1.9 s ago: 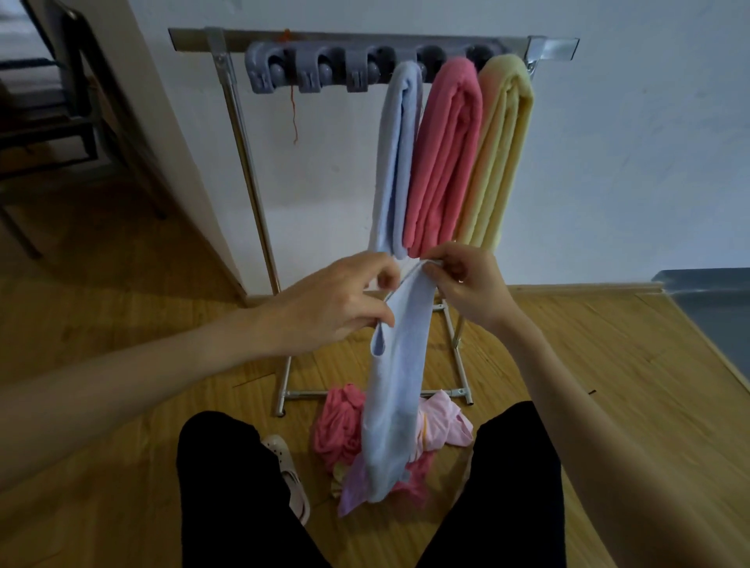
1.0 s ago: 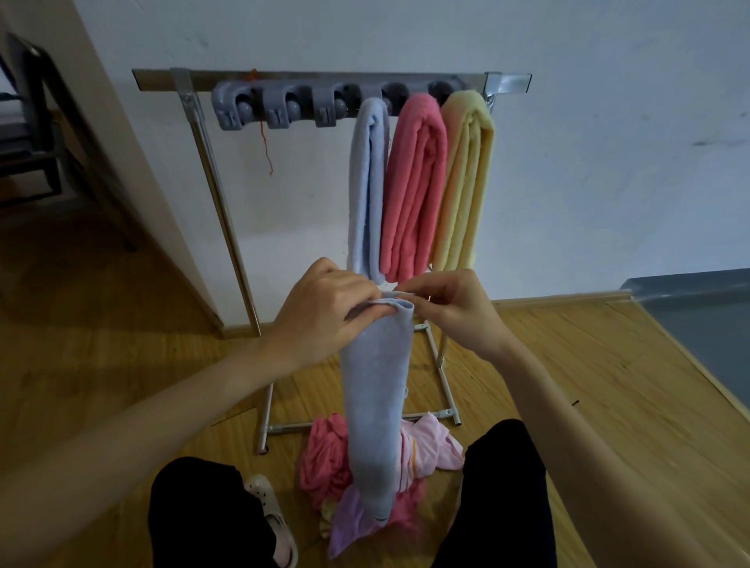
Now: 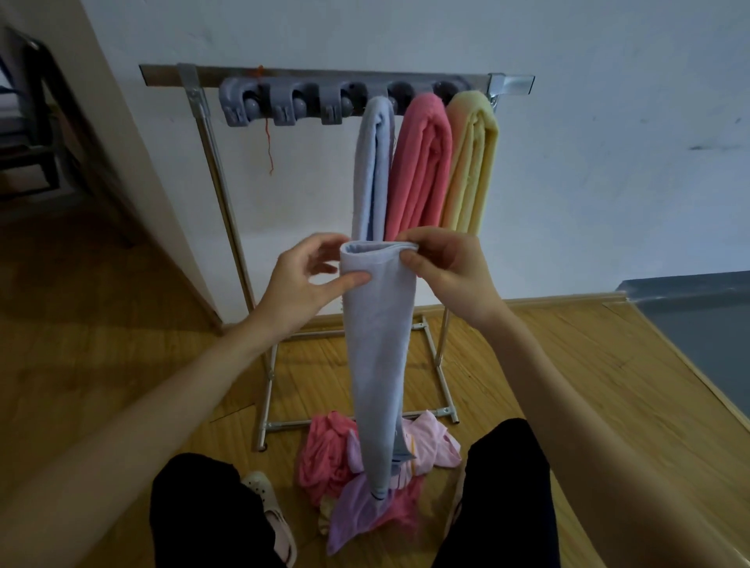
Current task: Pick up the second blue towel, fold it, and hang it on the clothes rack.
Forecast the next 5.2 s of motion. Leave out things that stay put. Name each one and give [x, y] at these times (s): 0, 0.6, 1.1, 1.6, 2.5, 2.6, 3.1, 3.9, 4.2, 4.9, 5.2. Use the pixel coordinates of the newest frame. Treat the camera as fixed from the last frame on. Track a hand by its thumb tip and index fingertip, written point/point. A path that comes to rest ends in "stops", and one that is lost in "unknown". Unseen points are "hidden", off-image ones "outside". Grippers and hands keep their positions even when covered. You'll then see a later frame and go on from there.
light blue towel with striped end: [377, 351] [376, 346] [363, 345] [366, 383] [368, 347] [371, 334] [370, 243] [387, 87] [384, 78] [387, 201] [387, 199]
left hand: [367, 274]/[357, 245] [373, 262]/[367, 247] [358, 420]/[351, 412] [364, 357]/[365, 364] [357, 322]/[374, 305] [342, 318]/[371, 290] [334, 242]/[361, 228] [345, 86]/[362, 60] [348, 85]/[355, 68] [347, 166]/[362, 131] [355, 202]/[342, 197]
right hand: [404, 251]/[393, 242] [396, 245]/[398, 252] [384, 245]/[383, 258] [458, 358]/[459, 359] [405, 320]/[409, 326] [414, 307]/[415, 310] [411, 230]/[391, 224] [413, 76]/[407, 57] [408, 102]/[400, 59] [399, 158]/[394, 126] [396, 170]/[412, 139]

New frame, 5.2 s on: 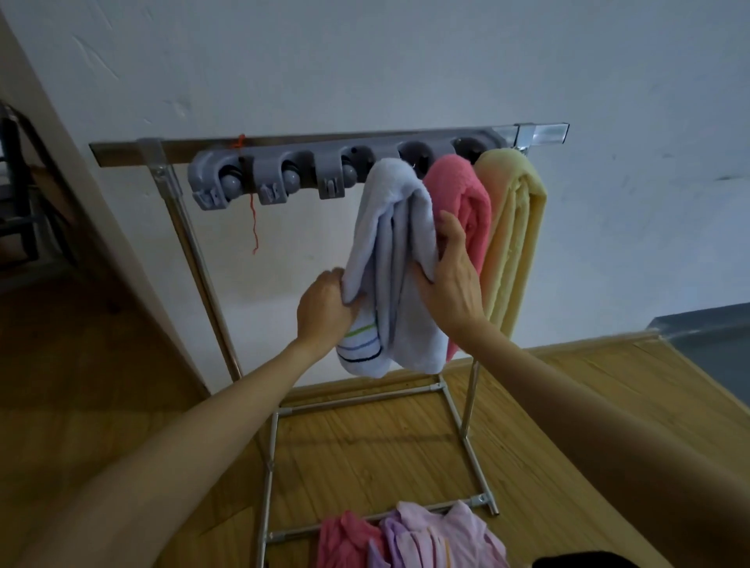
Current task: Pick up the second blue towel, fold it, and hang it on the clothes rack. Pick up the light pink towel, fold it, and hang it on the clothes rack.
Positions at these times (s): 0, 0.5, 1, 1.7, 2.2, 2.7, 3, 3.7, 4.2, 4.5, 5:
light blue towel with striped end: [398, 267] [397, 265] [412, 270] [357, 272] [381, 343] [397, 295] stops
light pink striped towel: [445, 539] [445, 539] [445, 539] [445, 539] [445, 539] [445, 539] [445, 539] [442, 549] [430, 533] [409, 545] outside
left hand: [366, 287]/[348, 280] [366, 310]/[363, 302] [397, 295]/[378, 303] [324, 298]/[309, 284] [372, 388]/[364, 371] [364, 561]/[363, 551] [392, 566]/[393, 566] [402, 538]/[402, 547] [389, 519]/[387, 517] [403, 484]/[402, 485] [451, 521]/[450, 522]
right hand: [418, 252]/[438, 214] [424, 271]/[433, 270] [447, 287]/[454, 282] [398, 301]/[396, 293] [408, 354]/[408, 352] [432, 563]/[429, 539] outside/[427, 567] [428, 543]/[426, 536] [440, 567]/outside [451, 565]/[442, 557] [473, 551]/[475, 509]

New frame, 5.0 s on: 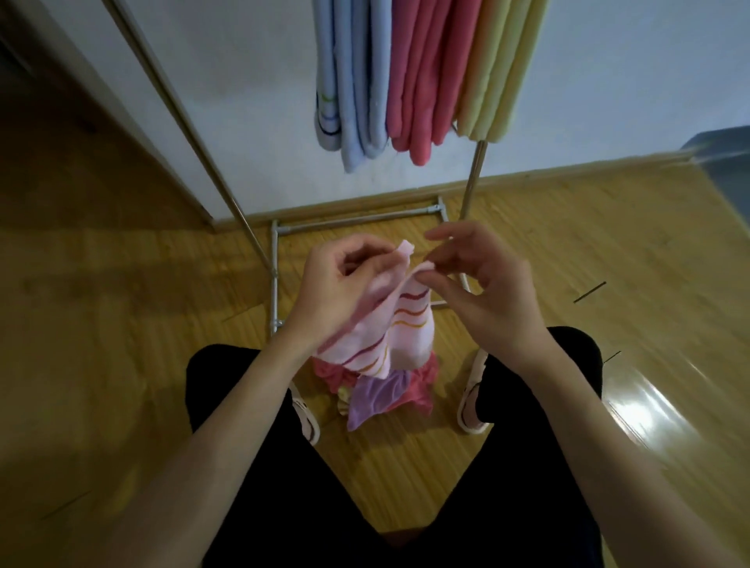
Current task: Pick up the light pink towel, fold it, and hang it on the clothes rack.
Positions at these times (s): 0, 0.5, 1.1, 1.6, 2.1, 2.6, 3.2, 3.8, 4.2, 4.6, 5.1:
light pink striped towel: [384, 322] [380, 362] [405, 344] [425, 303] [384, 334] [374, 342] [395, 338] [387, 323] [383, 303] [376, 282] [383, 238]
left hand: [404, 256]/[402, 255] [402, 255]/[418, 243] [368, 296]/[370, 281] [340, 272]/[349, 266] [334, 281]/[416, 265] [310, 315]/[381, 324] [364, 252]/[374, 252] [423, 185]/[398, 178] [437, 134]/[405, 125] [377, 104]/[365, 15] [373, 315]/[377, 284]
right hand: [420, 275]/[426, 238] [413, 276]/[417, 237] [446, 234]/[445, 212] [494, 184]/[499, 171] [477, 178]/[480, 170] [428, 198]/[428, 192] [443, 189]/[445, 185] [438, 195]/[435, 178] [432, 163]/[436, 134] [424, 70]/[425, 47] [433, 41]/[425, 40]

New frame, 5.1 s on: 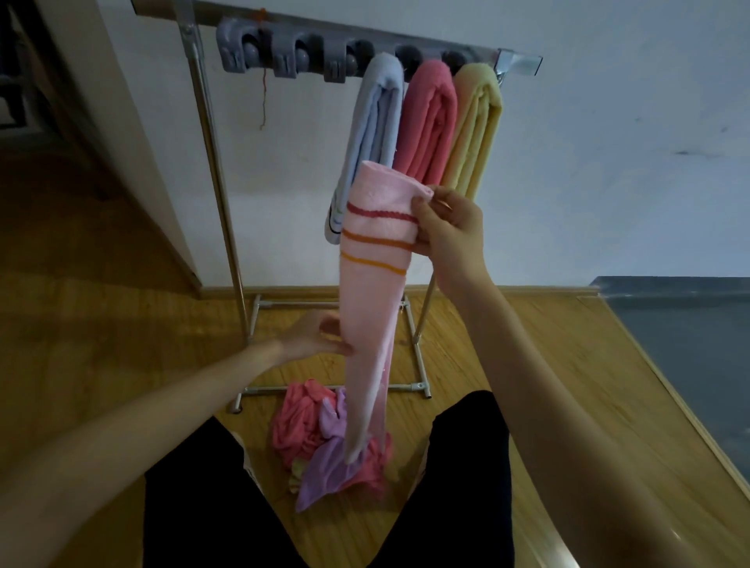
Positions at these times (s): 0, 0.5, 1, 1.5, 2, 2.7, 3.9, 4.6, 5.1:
light pink striped towel: [373, 299] [392, 329] [356, 332] [366, 321] [348, 238] [310, 4] [309, 101] [306, 164] [284, 185]
left hand: [357, 356]/[362, 335] [368, 343]/[351, 349] [381, 281]/[374, 292] [367, 276]/[355, 293] [298, 256]/[313, 261] [284, 52]/[312, 17] [309, 143]/[320, 126] [302, 212]/[296, 216] [268, 217]/[260, 212]
right hand: [415, 201]/[411, 200] [490, 281]/[488, 275] [414, 383]/[420, 379] [366, 321]/[357, 324] [385, 257]/[370, 244] [374, 52]/[358, 52] [343, 133]/[350, 93] [335, 193]/[344, 189] [320, 210]/[322, 204]

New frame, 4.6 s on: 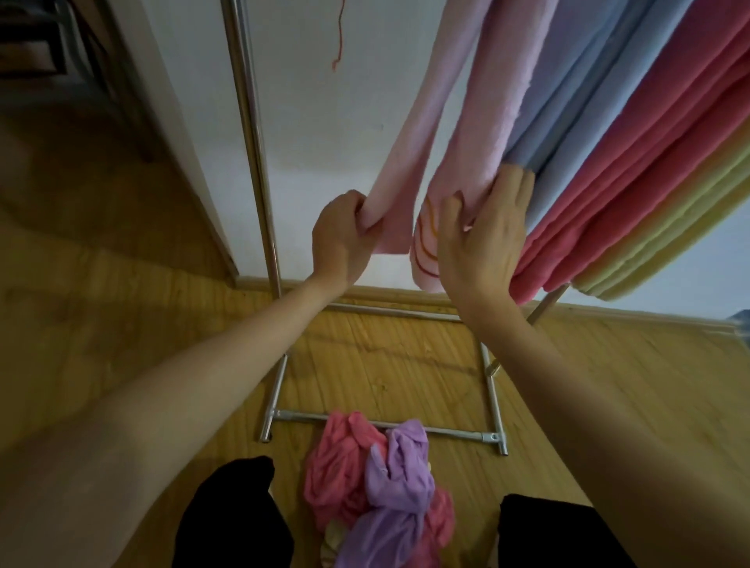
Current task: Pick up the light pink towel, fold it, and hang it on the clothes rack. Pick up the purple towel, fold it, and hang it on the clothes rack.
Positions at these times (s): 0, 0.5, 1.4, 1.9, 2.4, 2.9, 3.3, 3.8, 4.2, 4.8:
light pink striped towel: [463, 135] [399, 214] hidden hidden hidden hidden hidden hidden hidden hidden
purple towel: [395, 492] [395, 492] [395, 492] [401, 477] [405, 474] [452, 520] outside outside hidden hidden
left hand: [380, 216]/[370, 222] [326, 222]/[313, 213] [356, 399]/[359, 383] [377, 446]/[365, 459] [371, 451]/[369, 459] [405, 482]/[422, 457] [466, 504]/[474, 491] [444, 491]/[460, 468] [436, 483]/[477, 500] [410, 451]/[455, 485]
right hand: [460, 194]/[476, 189] [419, 222]/[426, 211] [442, 421]/[443, 405] [403, 495]/[396, 473] [376, 498]/[382, 481] [445, 464]/[460, 488] [533, 463]/[533, 488] [655, 533]/[636, 545] outside outside

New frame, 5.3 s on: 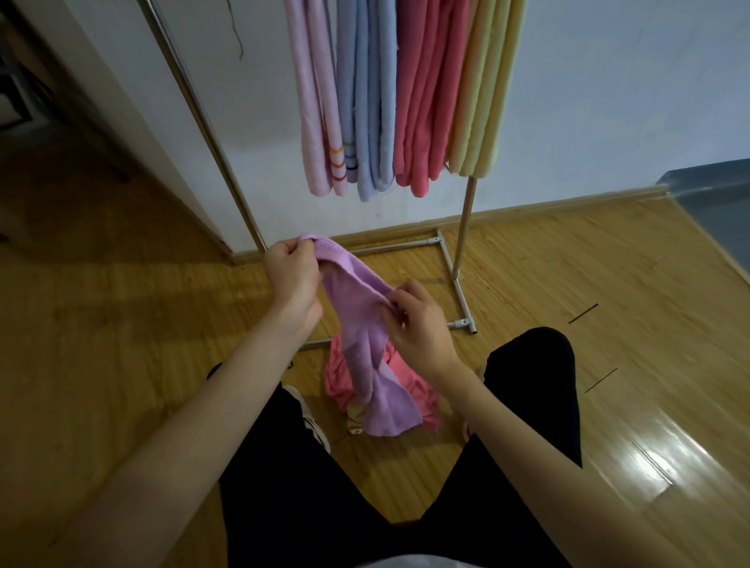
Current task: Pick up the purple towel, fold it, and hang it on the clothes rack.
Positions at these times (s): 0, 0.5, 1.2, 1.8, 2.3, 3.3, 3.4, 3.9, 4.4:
purple towel: [367, 336] [380, 311] [356, 246] [357, 274] [377, 318] [383, 287] [387, 285] [405, 275] [408, 247]
left hand: [313, 247]/[326, 243] [302, 219]/[302, 214] [277, 94]/[296, 86] [288, 147]/[332, 115] [326, 216]/[381, 214] [407, 147]/[388, 145] [407, 143]/[386, 145] [411, 122]/[387, 131] [409, 110]/[408, 76]
right hand: [384, 307]/[387, 312] [422, 221]/[425, 231] [442, 120]/[436, 111] [432, 120]/[447, 92] [411, 133]/[400, 119] [419, 140]/[417, 125] [424, 135]/[417, 126] [435, 130]/[420, 112] [450, 97]/[443, 75]

